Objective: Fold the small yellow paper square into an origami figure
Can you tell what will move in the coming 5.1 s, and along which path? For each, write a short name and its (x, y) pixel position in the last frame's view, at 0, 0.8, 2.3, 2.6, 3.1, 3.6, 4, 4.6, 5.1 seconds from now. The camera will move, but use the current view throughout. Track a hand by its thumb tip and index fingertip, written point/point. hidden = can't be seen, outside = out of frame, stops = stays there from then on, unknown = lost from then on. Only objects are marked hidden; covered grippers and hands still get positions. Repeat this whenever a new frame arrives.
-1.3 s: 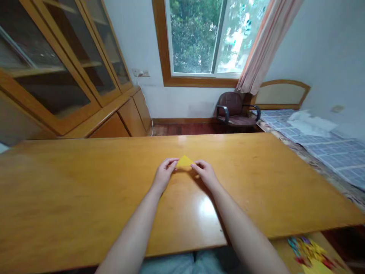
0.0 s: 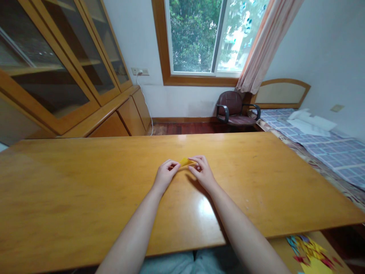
left hand: (179, 165)/(179, 168) (181, 165)/(181, 169) (180, 165)/(178, 164) (177, 164)/(175, 158) (178, 165)/(176, 158) (179, 166)/(179, 160) (181, 166)/(183, 165) (183, 169)/(181, 169) (182, 168)/(182, 169)
right hand: (190, 168)/(189, 160) (189, 169)/(189, 169) (183, 176)/(181, 177) (187, 172)/(184, 172) (188, 172)/(184, 170) (189, 168)/(187, 166) (191, 166)/(189, 166) (191, 166)/(190, 167) (193, 165)/(192, 167)

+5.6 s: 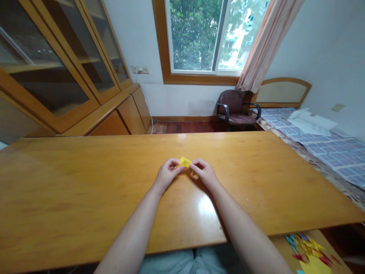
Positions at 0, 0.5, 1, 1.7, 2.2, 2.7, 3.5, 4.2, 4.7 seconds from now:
small yellow folded paper: (185, 162) (183, 164) (184, 165) (184, 167) (185, 170) stops
left hand: (184, 168)/(180, 166) (184, 168)/(180, 163) (184, 168)/(183, 161) (185, 169)/(186, 162) (185, 171)/(185, 159) (186, 171)/(185, 158) (186, 171)/(185, 159) (186, 170)/(187, 166) (185, 170)/(187, 165)

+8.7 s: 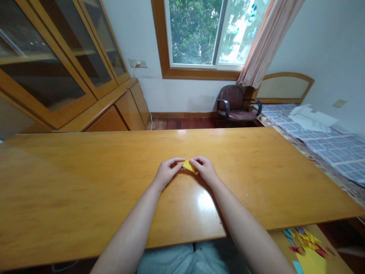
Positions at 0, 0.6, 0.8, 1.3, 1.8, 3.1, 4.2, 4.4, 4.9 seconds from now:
small yellow folded paper: (187, 165) (187, 167) (187, 167) (186, 163) (185, 163) (186, 162) (182, 158) (183, 160) (183, 161)
left hand: (183, 164)/(185, 161) (184, 166)/(186, 162) (184, 166)/(186, 162) (182, 163)/(183, 159) (183, 164)/(184, 159) (183, 164)/(184, 158) (178, 159)/(178, 155) (180, 161)/(180, 156) (181, 162)/(181, 156)
right hand: (191, 161)/(190, 165) (189, 162)/(189, 167) (190, 162)/(189, 166) (189, 163)/(189, 166) (189, 163)/(190, 166) (186, 168)/(188, 172) (189, 162)/(188, 164) (187, 164)/(187, 168) (188, 165)/(188, 169)

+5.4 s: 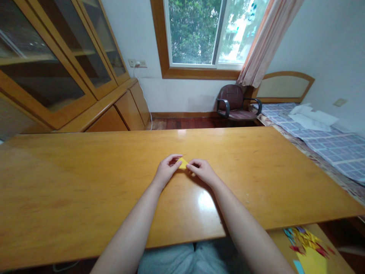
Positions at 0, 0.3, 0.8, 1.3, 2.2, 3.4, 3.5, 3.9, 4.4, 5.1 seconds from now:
left hand: (181, 162)/(182, 157) (181, 162)/(182, 157) (181, 161)/(181, 157) (184, 164)/(184, 160) (182, 167)/(188, 164) (184, 165)/(183, 158) (183, 165)/(183, 158) (184, 163)/(183, 164) (182, 162)/(181, 165) (179, 159)/(178, 162)
right hand: (187, 166)/(187, 170) (187, 166)/(187, 170) (187, 166)/(187, 170) (187, 166)/(187, 169) (191, 162)/(191, 166) (189, 164)/(191, 168) (190, 163)/(192, 168) (189, 164)/(192, 169) (190, 163)/(193, 168) (193, 160)/(195, 165)

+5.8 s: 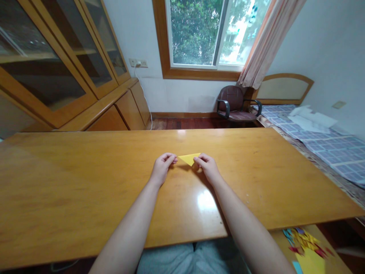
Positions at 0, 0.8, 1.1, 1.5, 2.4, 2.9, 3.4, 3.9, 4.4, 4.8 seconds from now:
small yellow folded paper: (189, 159) (187, 162) (187, 165) (188, 168) (186, 163) (186, 164) (186, 165) (190, 159) (186, 164) (187, 166)
left hand: (175, 156)/(175, 158) (183, 162)/(182, 165) (184, 163)/(184, 166) (186, 165)/(186, 168) (181, 162)/(180, 165) (182, 163)/(182, 166) (182, 163)/(182, 166) (173, 155)/(173, 157) (182, 162)/(182, 164) (185, 164)/(185, 166)
right hand: (195, 159)/(198, 164) (190, 163)/(192, 166) (191, 163)/(190, 159) (189, 165)/(189, 167) (198, 156)/(198, 158) (191, 162)/(191, 165) (191, 162)/(192, 165) (198, 157)/(198, 160) (192, 161)/(191, 163) (189, 164)/(188, 165)

